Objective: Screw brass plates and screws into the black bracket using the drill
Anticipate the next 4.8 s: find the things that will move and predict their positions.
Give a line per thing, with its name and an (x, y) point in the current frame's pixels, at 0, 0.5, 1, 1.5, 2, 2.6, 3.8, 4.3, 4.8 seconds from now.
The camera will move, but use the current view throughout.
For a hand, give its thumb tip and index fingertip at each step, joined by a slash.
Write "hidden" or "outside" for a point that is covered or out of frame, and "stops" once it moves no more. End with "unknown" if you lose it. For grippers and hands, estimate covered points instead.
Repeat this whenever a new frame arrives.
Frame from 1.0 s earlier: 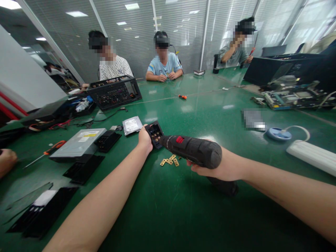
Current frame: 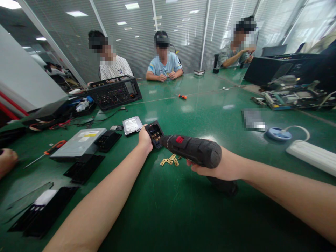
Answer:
black and red cordless drill: (196, 152) (196, 151) (199, 150) (190, 165) (199, 150) stops
right hand: (195, 169)/(189, 162) (183, 167)/(187, 163) (185, 164)/(180, 153) (189, 183)/(176, 154) (185, 171)/(178, 156) (189, 168)/(192, 169) (189, 168)/(187, 164) (189, 166)/(183, 161) (189, 167)/(187, 165)

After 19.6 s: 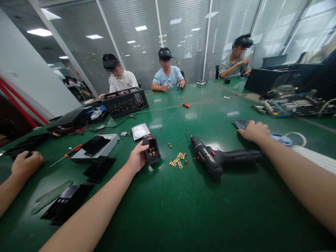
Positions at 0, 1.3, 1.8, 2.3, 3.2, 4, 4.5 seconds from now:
black bracket with brass terminals: (152, 150) (157, 142) (156, 141) (158, 141) (160, 141) (162, 141) (160, 143)
black and red cordless drill: (212, 157) (205, 160) (212, 152) (221, 139) stops
left hand: (149, 146)/(152, 139) (150, 133)/(157, 134) (150, 133)/(157, 133) (151, 131)/(159, 133) (155, 131)/(160, 133) (158, 134)/(160, 131) (160, 137)/(159, 131)
right hand: (244, 129)/(250, 125) (225, 163)/(208, 152) unknown

